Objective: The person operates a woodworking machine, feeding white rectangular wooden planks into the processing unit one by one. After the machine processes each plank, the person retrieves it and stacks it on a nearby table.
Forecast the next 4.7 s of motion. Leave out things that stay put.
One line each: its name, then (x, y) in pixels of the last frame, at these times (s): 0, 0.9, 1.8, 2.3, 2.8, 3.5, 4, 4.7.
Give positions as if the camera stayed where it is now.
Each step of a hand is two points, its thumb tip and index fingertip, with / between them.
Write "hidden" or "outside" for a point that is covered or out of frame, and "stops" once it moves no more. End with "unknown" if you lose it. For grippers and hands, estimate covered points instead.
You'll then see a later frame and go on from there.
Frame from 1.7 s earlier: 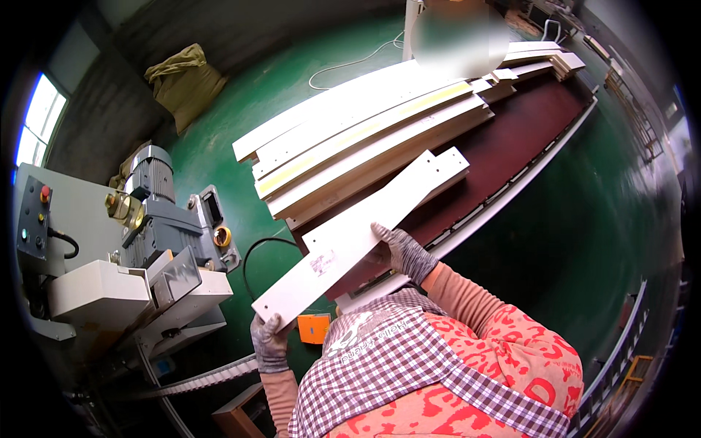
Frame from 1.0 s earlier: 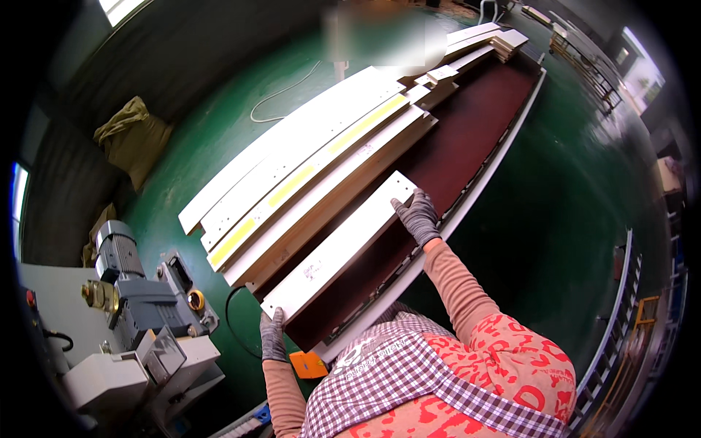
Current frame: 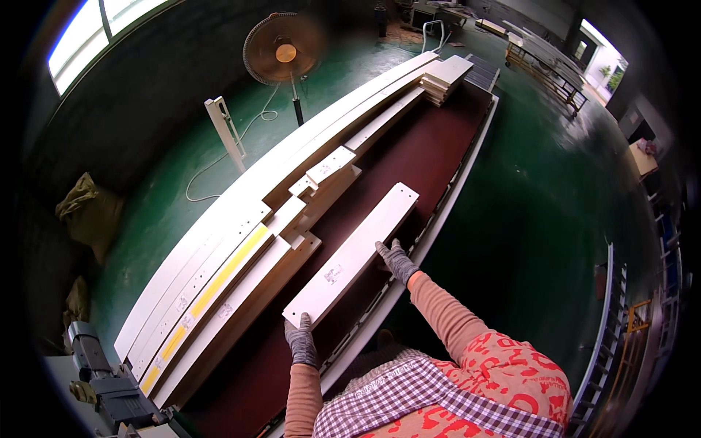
stack of short white planks: (353, 256) (408, 119) (395, 127) stops
left hand: (305, 312)/(294, 309) (373, 173)/(360, 172) (382, 346)/(376, 340) outside outside unknown
right hand: (378, 242)/(394, 239) (416, 125)/(423, 132) (400, 153)/(391, 156) (254, 394)/(257, 405) outside outside outside (249, 397)/(253, 395)

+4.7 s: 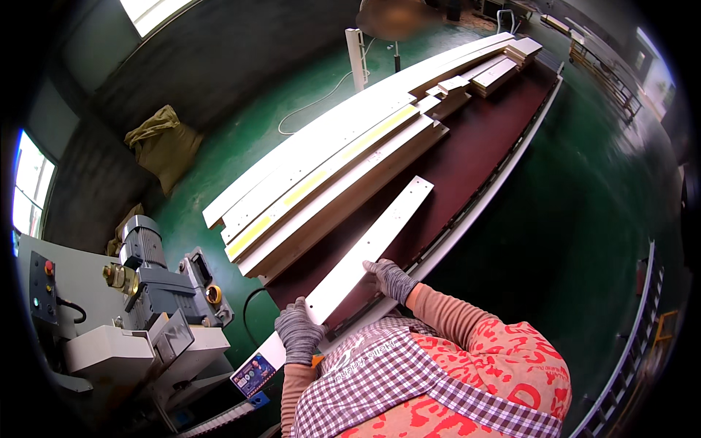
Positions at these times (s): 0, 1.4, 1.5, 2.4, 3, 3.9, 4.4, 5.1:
long white plank with blue label: (343, 278) (360, 234) (360, 231) (373, 224) stops
long white plank with drilled holes: hidden hidden hidden hidden hidden outside outside (260, 338)
left hand: (326, 327)/(302, 303) (293, 369)/(284, 364) (275, 387)/(269, 384) (224, 431)/(215, 432) (200, 426)/outside outside outside (289, 404)/(256, 390)
right hand: (364, 262)/(364, 266) (366, 249)/(354, 224) (359, 257)/(347, 233) (328, 333)/(326, 329) (313, 350)/(313, 345) (313, 333)/(312, 328) (312, 331)/(311, 326) (294, 326)/(291, 338)

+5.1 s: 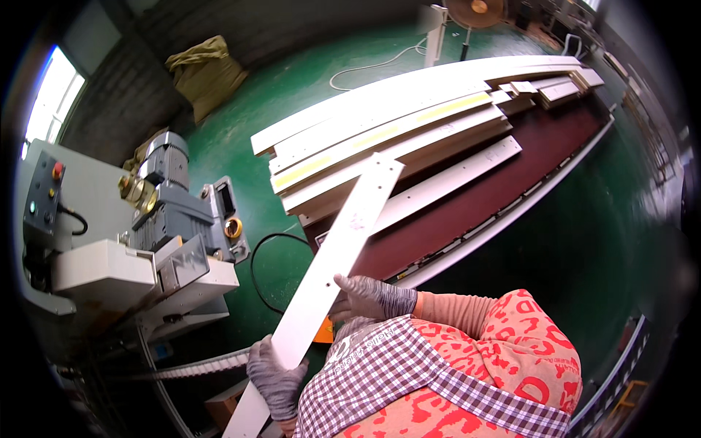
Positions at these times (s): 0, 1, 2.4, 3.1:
long white plank with drilled holes: (323, 279) (428, 186) (377, 226) (377, 226)
left hand: (304, 363)/(272, 341) (355, 252)/(333, 221) (220, 384)/(200, 390) (181, 397)/(160, 404)
right hand: (338, 276)/(324, 289) (432, 207)/(430, 179) (348, 284)/(332, 272) (333, 301)/(320, 288)

